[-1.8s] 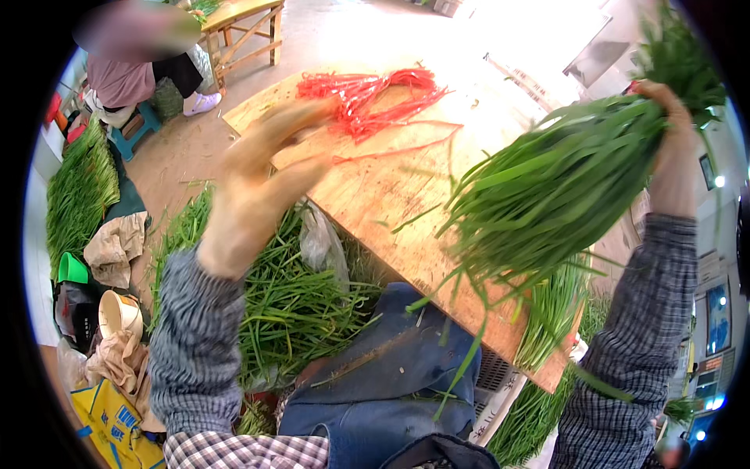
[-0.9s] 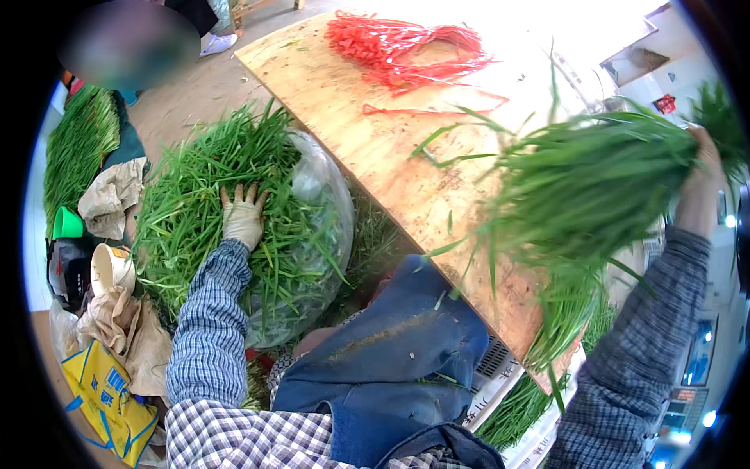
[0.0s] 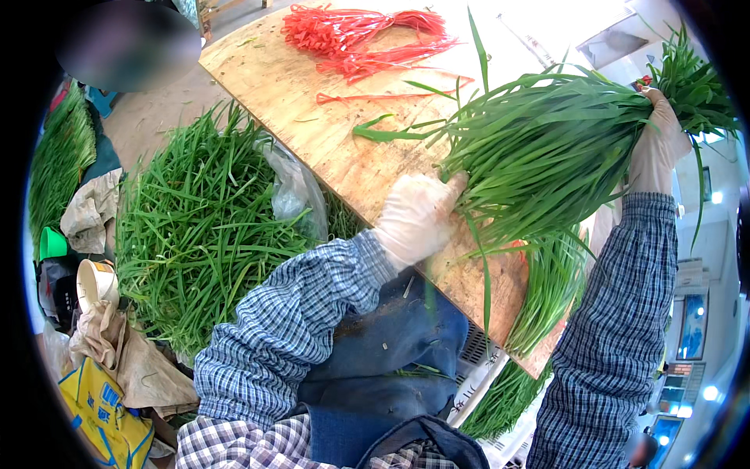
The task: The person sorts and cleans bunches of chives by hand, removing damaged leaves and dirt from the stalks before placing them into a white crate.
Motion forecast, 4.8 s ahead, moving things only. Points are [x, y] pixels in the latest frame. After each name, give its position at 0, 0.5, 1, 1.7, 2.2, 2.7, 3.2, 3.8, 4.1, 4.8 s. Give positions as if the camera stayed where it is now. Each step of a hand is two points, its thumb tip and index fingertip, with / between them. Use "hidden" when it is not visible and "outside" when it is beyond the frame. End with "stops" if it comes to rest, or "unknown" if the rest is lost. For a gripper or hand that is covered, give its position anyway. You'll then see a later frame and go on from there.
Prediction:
large bunch of green chives: [562, 143] [567, 148] [610, 148] [604, 106] [613, 103] [629, 138] [601, 150] [606, 157] [598, 157] [593, 163]
left hand: [455, 218]/[458, 177] [446, 215]/[456, 201] [225, 252]/[229, 218] [435, 219]/[461, 178] [189, 246]/[191, 224] [440, 230]/[430, 209] [244, 263]/[243, 240] [413, 225]/[410, 170] [449, 261]/[449, 164] [414, 207]/[432, 188]
right hand: [648, 86]/[651, 96] [654, 97]/[652, 105] [721, 149]/[709, 133] unknown

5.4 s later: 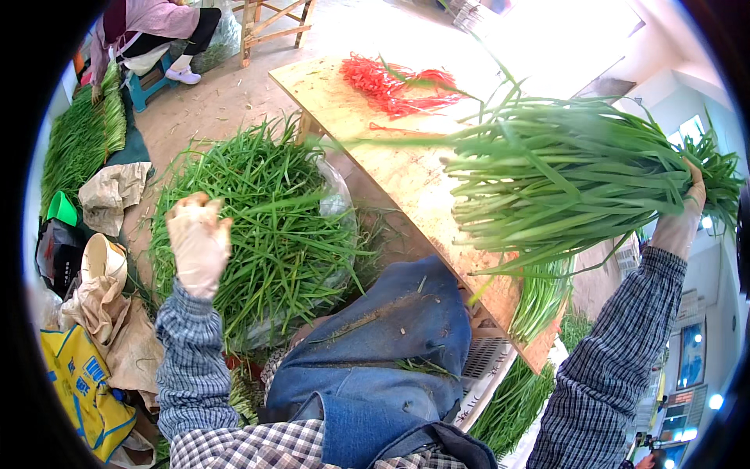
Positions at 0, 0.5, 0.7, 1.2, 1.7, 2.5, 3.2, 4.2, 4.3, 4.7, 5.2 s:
large bunch of green chives: [577, 174] [570, 183] [573, 181] [568, 180] [564, 181] [572, 198] [569, 214] [567, 227] [572, 229] [575, 231] [576, 236]
left hand: [220, 219]/[218, 205] [462, 174]/[443, 154] [470, 162]/[455, 148] [345, 174]/[348, 177] [424, 199]/[447, 171] [446, 205]/[447, 176] [433, 179]/[424, 161] [336, 255]/[355, 239] [417, 263]/[420, 243] [456, 218]/[465, 236] [300, 217]/[297, 224]
right hand: [687, 166]/[682, 152] [675, 148]/[666, 143] [675, 143]/[665, 137] [678, 148]/[668, 141] [666, 137]/[656, 130] [679, 151]/[670, 144] [679, 165]/[669, 148] [685, 178]/[672, 162] [688, 182]/[674, 165] [692, 188]/[677, 159] [701, 203]/[687, 182]

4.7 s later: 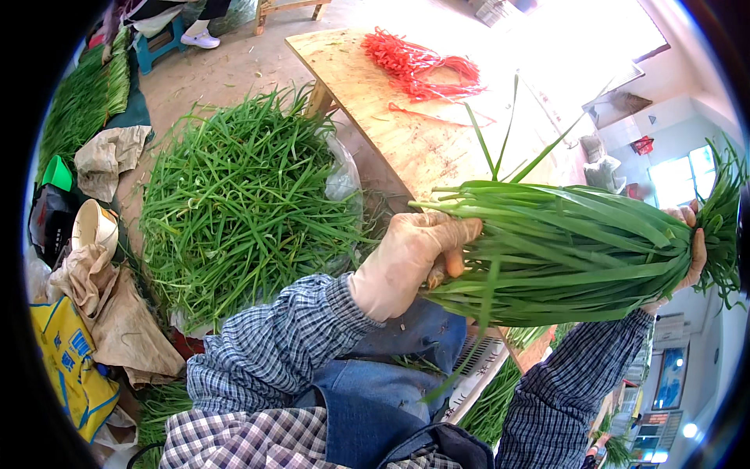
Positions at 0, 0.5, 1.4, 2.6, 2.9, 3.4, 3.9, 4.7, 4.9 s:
large bunch of green chives: [579, 251] [579, 255] [581, 263] [580, 277] [572, 303] [563, 314] [558, 317] [558, 322] [550, 323]
left hand: [470, 229]/[475, 246] [302, 202]/[297, 210] [447, 251]/[455, 232] [447, 253]/[455, 244] [295, 211]/[276, 183] [500, 274]/[483, 231] [451, 242]/[446, 239] [438, 320]/[459, 297] [414, 303]/[421, 290]
right hand: [698, 234]/[690, 204] [704, 249]/[695, 226] [706, 251]/[692, 250] [707, 278]/[698, 262] [701, 304]/[699, 284] [690, 308]/[698, 260] [693, 317]/[700, 271] [692, 331]/[704, 286] [685, 334]/[696, 291]

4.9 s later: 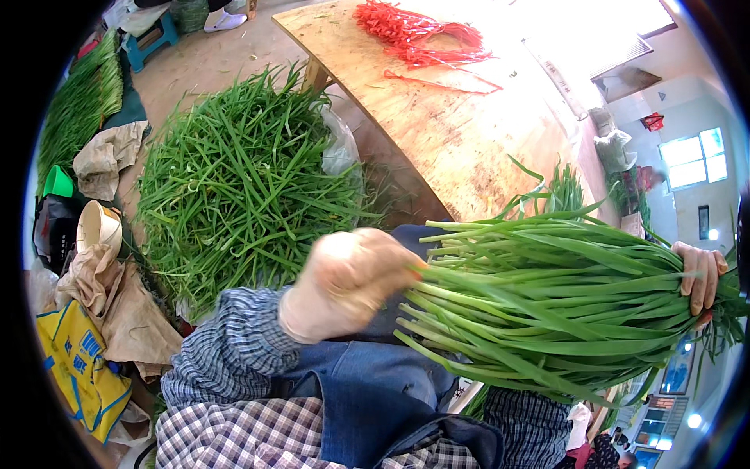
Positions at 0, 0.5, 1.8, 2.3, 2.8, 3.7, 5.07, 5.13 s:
large bunch of green chives: [565, 303] [562, 302] [555, 325] [558, 330] [557, 337] [558, 342] [562, 350] [562, 351]
left hand: [411, 284]/[419, 269] [423, 292]/[428, 276] [443, 267]/[440, 249] [228, 204]/[224, 196] [427, 285]/[422, 283] [445, 333]/[436, 315] [480, 327]/[489, 318] [480, 328]/[491, 317]
right hand: [707, 324]/[719, 277] [709, 321]/[717, 289] [712, 353]/[722, 321] [728, 336]/[716, 347] [728, 349]/[721, 350] [719, 368]/[714, 367] unknown

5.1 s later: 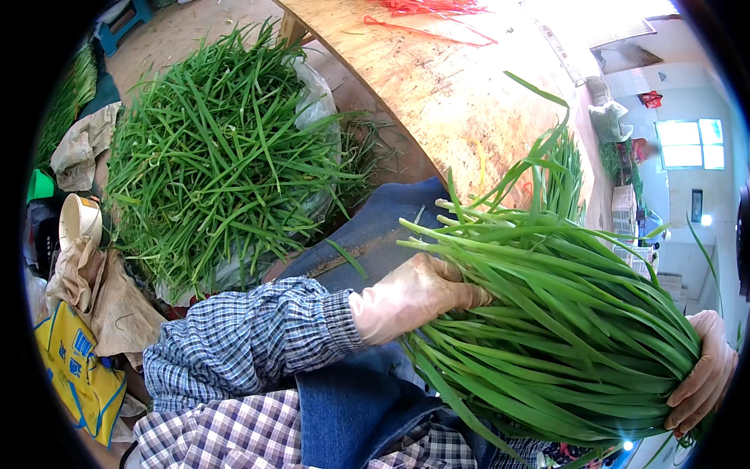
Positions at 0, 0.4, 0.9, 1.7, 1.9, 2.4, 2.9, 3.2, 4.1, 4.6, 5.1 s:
large bunch of green chives: [562, 331] [572, 341] [571, 333] [557, 336] [547, 325] [554, 330] [562, 332] [556, 331] [538, 349] [547, 335] [554, 328]
left hand: [476, 304]/[488, 291] [491, 297]/[501, 288] [311, 201]/[317, 203] [414, 250]/[408, 251] [336, 211]/[327, 203] [458, 314]/[464, 278] [480, 283]/[482, 273] [357, 222]/[347, 231] [484, 236]/[477, 223] [207, 174]/[201, 151] [431, 272]/[456, 246]

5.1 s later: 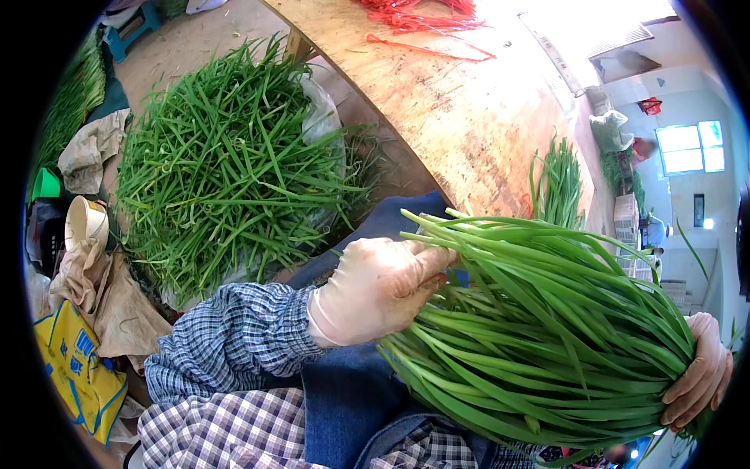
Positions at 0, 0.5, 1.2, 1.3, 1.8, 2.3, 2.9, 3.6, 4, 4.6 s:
large bunch of green chives: [551, 331] [564, 347] [552, 339] [554, 341] [543, 339] [535, 340] [539, 344] [500, 193] [496, 172] [486, 161]
left hand: [429, 278]/[452, 252] [454, 279]/[469, 257] [436, 276]/[431, 256] [451, 282]/[443, 266] [274, 180]/[265, 169] [427, 253]/[453, 243] [426, 282]/[445, 268] [349, 213]/[380, 212] [225, 173]/[230, 168] [429, 255]/[437, 240]

